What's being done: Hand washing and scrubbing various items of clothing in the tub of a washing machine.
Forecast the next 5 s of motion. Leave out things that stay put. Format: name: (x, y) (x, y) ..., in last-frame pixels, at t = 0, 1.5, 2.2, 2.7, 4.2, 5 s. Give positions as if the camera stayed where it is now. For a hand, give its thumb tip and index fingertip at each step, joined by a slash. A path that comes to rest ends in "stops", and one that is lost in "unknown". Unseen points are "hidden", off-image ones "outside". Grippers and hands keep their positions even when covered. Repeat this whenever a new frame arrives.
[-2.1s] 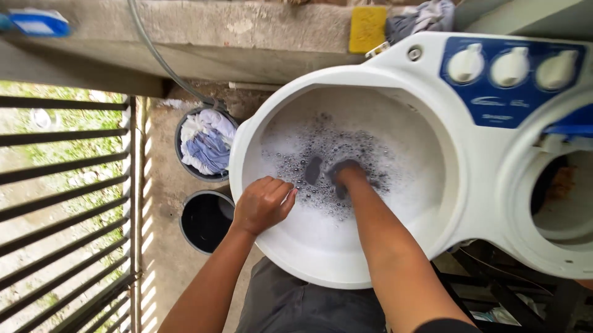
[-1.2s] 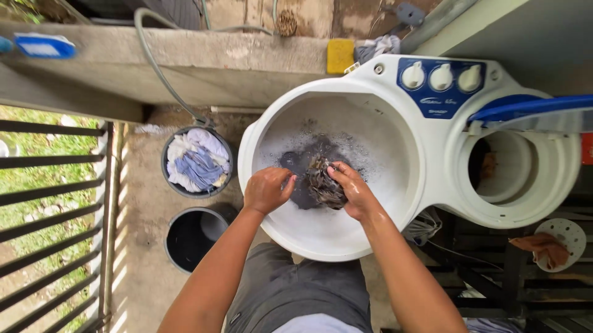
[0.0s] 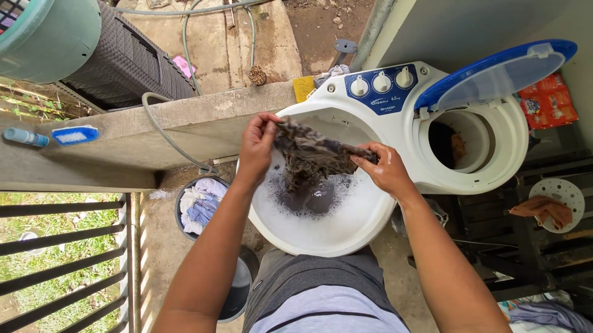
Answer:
brown camouflage-patterned garment: (311, 157) (328, 160) (354, 156) (317, 180) (292, 191) (345, 174)
left hand: (275, 122)/(279, 122) (284, 146)/(287, 131) (307, 153)/(310, 157) (289, 141)/(296, 142) (260, 199)/(259, 197) (287, 172)/(289, 165)
right hand: (353, 160)/(357, 157) (348, 124)/(349, 122) (361, 113)/(363, 115) (352, 230)/(344, 223) (322, 195)/(318, 179) (390, 156)/(405, 157)

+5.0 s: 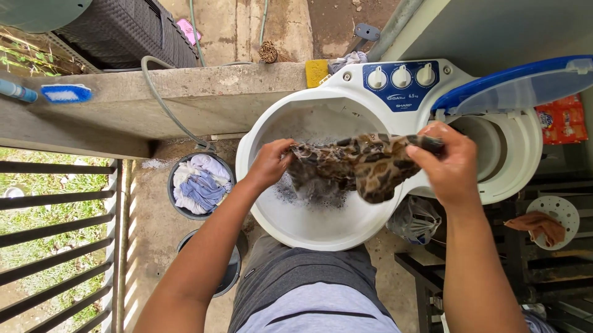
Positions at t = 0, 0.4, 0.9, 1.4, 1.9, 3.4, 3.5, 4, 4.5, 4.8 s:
brown camouflage-patterned garment: (357, 165) (318, 166) (302, 182) (287, 175) (292, 171) (325, 175) (320, 177) (344, 155) (322, 155) (308, 183)
left hand: (294, 154)/(297, 146) (317, 174)/(320, 164) (280, 166)/(295, 132) (293, 171)/(290, 148) (287, 167)/(284, 148) (321, 153)/(311, 137) (329, 155)/(314, 134) (292, 178)/(294, 169) (303, 171)/(304, 155) (294, 188)/(297, 178)
right hand: (410, 154)/(427, 157) (325, 185)/(333, 143) (310, 172)/(306, 171) (299, 177)/(291, 176) (304, 168)/(304, 159) (319, 180)/(329, 155) (319, 170)/(323, 159) (384, 136)/(381, 130) (312, 171)/(320, 156) (317, 193)/(318, 185)

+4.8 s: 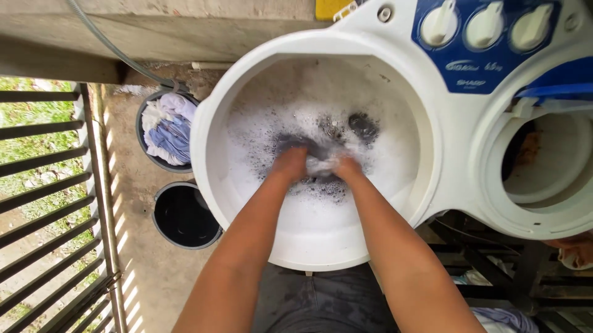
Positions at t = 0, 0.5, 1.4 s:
brown camouflage-patterned garment: (321, 155) (353, 202) (310, 165)
left hand: (302, 166)/(306, 152) (331, 202)/(346, 180) (313, 196)/(300, 154)
right hand: (331, 166)/(333, 155) (343, 241)/(358, 141) (317, 160)/(311, 147)

